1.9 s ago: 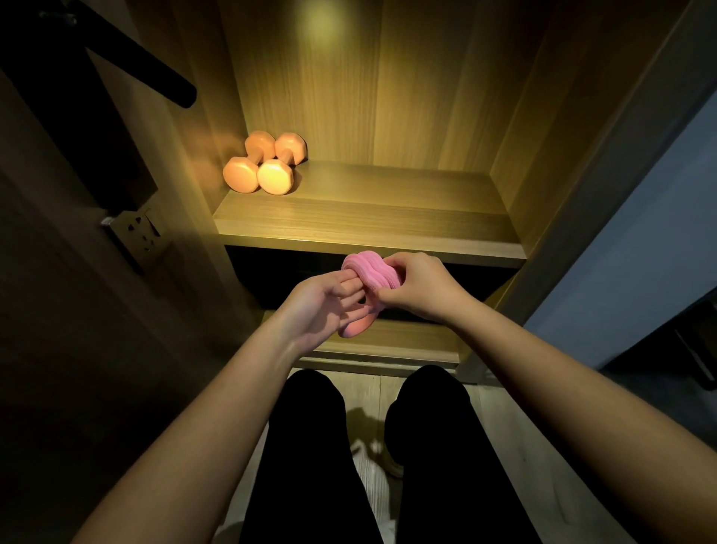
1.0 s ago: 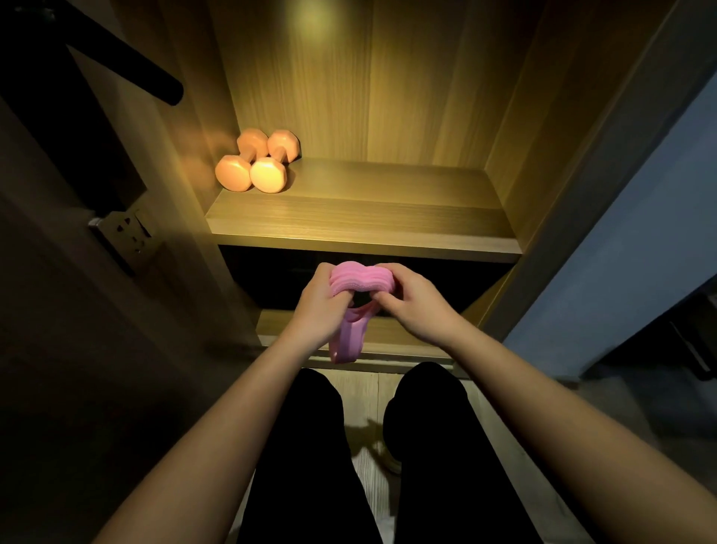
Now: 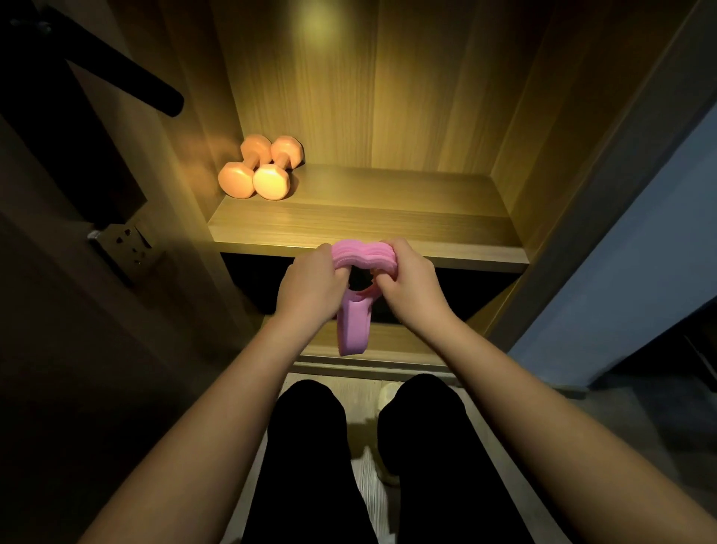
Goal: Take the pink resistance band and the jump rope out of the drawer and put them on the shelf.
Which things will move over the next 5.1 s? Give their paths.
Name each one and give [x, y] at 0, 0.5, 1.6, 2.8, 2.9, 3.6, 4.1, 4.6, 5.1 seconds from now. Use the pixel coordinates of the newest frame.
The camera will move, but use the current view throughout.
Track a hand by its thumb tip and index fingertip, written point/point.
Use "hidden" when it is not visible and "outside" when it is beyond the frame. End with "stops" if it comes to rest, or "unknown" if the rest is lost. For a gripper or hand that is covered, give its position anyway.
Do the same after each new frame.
pink heart-shaped stretch band: [358, 294] [343, 234] [314, 176] stops
left hand: [339, 261]/[337, 265] [337, 200]/[334, 205] [308, 195]/[297, 183] [298, 195]/[298, 184] [298, 197]/[298, 187] [320, 207]/[308, 183] [353, 217]/[341, 195] [421, 141]/[405, 143] [663, 187]/[653, 178]
right hand: [379, 273]/[374, 251] [364, 206]/[360, 208] [330, 168]/[331, 172] [333, 167]/[331, 167] [333, 167]/[330, 167] [366, 187]/[370, 162] [369, 217]/[372, 186] [455, 140]/[463, 130] [695, 202]/[707, 195]

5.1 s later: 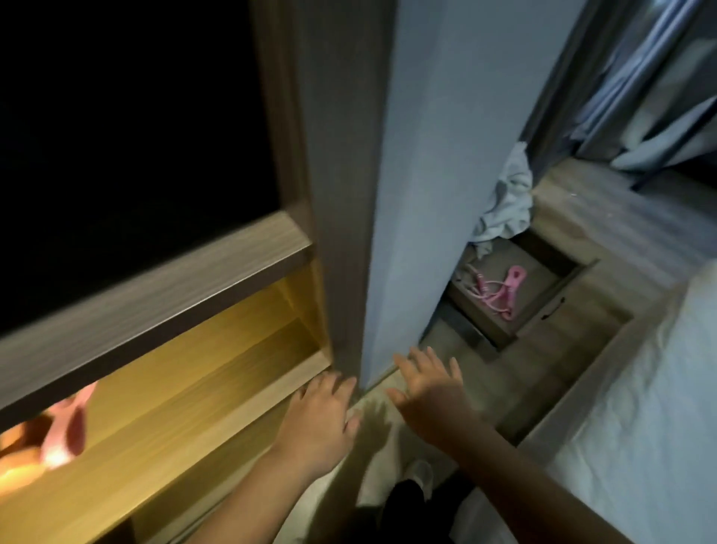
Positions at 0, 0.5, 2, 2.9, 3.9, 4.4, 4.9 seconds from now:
folded pink loop resistance band: [510, 292] [510, 292] [510, 288] [592, 265] [552, 296] [516, 272] [508, 259]
pink rope with striped foam handles: [484, 290] [484, 290] [478, 301] [539, 278] [508, 266] [482, 255] [477, 249]
dark wooden nightstand drawer: [519, 287] [519, 287] [519, 287] [519, 287] [513, 273] [501, 253] [503, 245]
left hand: [364, 404]/[359, 369] [507, 324]/[500, 307] [478, 302]/[483, 288] [545, 271]/[545, 266] [514, 270]/[515, 258] [493, 261]/[488, 246] [487, 250]/[480, 239]
right hand: [388, 385]/[395, 349] [539, 321]/[541, 302] [501, 283]/[517, 289] [589, 259]/[596, 260] [547, 279]/[544, 281] [512, 255]/[509, 258] [500, 241]/[497, 242]

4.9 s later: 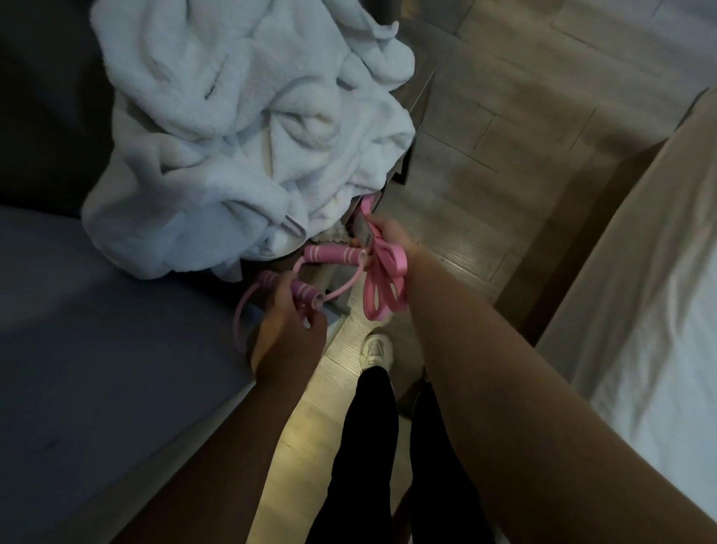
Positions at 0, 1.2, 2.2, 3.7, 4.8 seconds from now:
folded pink loop resistance band: [381, 258] [444, 477] outside outside outside
pink rope with striped foam handles: [305, 283] outside outside outside outside
dark wooden nightstand drawer: [387, 179] [374, 204] [374, 204] hidden hidden
left hand: [314, 302]/[296, 275] outside outside outside outside
right hand: [358, 219]/[349, 232] [418, 417]/[414, 427] outside outside outside

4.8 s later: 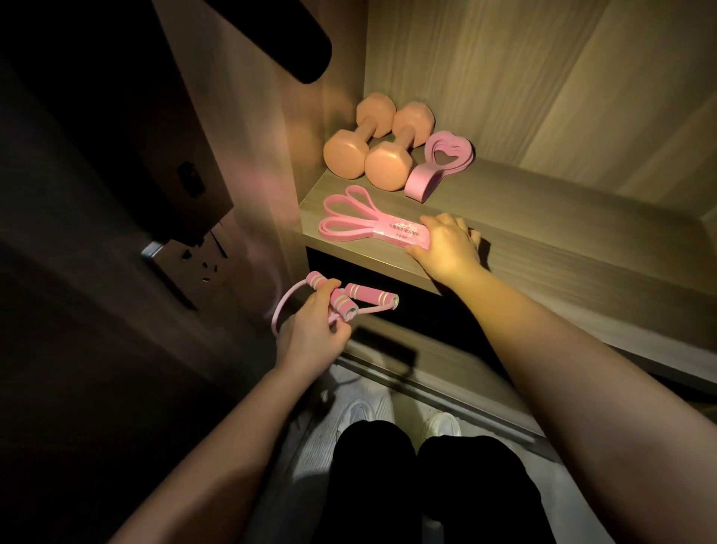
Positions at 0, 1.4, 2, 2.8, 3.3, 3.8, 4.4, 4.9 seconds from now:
folded pink loop resistance band: [392, 229] [363, 217] [372, 222] stops
pink rope with striped foam handles: [336, 301] [340, 299] [390, 343] [446, 424] [469, 412] [463, 409] [486, 448] [512, 435]
left hand: [341, 322]/[340, 282] [343, 321]/[342, 282] [390, 372]/[399, 321] [351, 376]/[330, 364] [286, 352]/[289, 360] [349, 358]/[341, 364] [477, 410]/[475, 415] [412, 402]/[418, 406]
right hand: [403, 245]/[418, 223] [371, 230]/[379, 215] [445, 309]/[447, 319] [557, 413]/[557, 418] [664, 442]/[677, 446] [600, 416]/[613, 424] [496, 435]/[503, 434] [518, 428]/[522, 411]

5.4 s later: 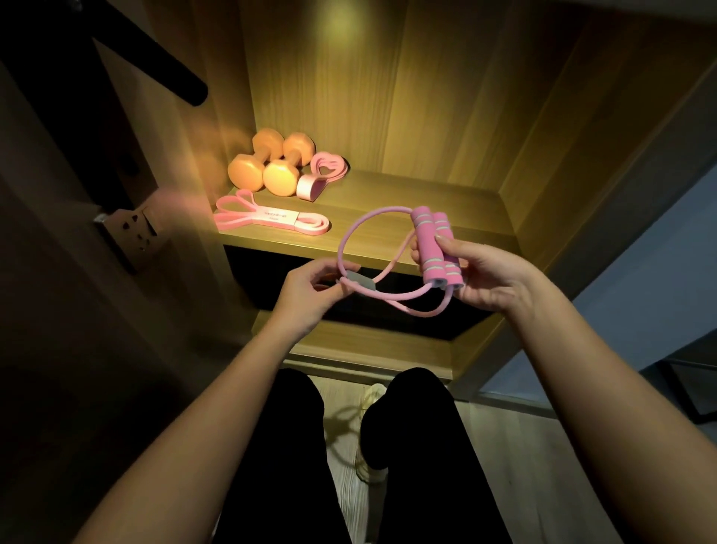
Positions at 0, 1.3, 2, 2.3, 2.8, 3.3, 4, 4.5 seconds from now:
pink rope with striped foam handles: [401, 261] [268, 195] [265, 198] [260, 196] [255, 192] stops
left hand: [354, 282]/[357, 268] [230, 167]/[236, 164] [236, 177]/[235, 179] [232, 185]/[229, 173] [269, 199]/[268, 193] [262, 203]/[260, 195] [319, 263]/[312, 229] [370, 230]/[364, 202]
right hand: [435, 241]/[415, 245] [282, 205]/[287, 202] [297, 210]/[284, 200] [286, 212]/[276, 198] [291, 214]/[279, 196] [287, 217]/[276, 195] [361, 273]/[361, 238] [407, 229]/[408, 201]

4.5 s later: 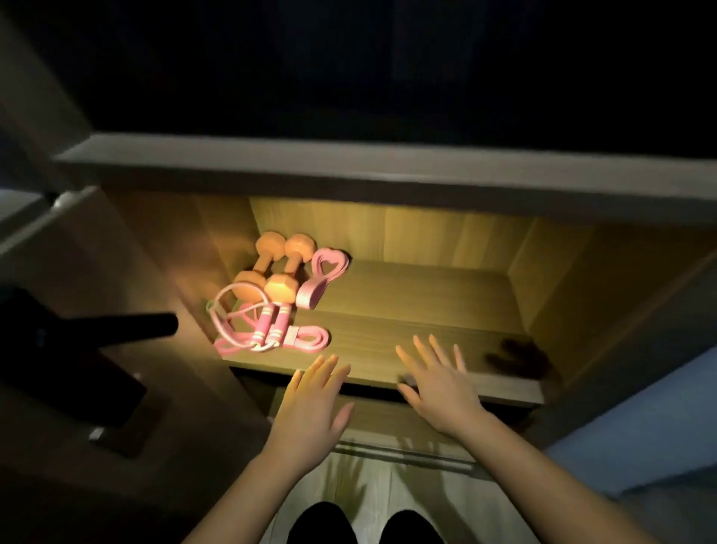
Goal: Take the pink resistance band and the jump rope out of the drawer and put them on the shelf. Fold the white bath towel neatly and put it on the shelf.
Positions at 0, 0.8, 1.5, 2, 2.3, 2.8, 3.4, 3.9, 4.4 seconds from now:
left hand: [353, 398]/[349, 359] [627, 424]/[612, 370] outside outside outside outside outside outside outside
right hand: [396, 379]/[397, 340] outside outside outside outside outside outside outside outside

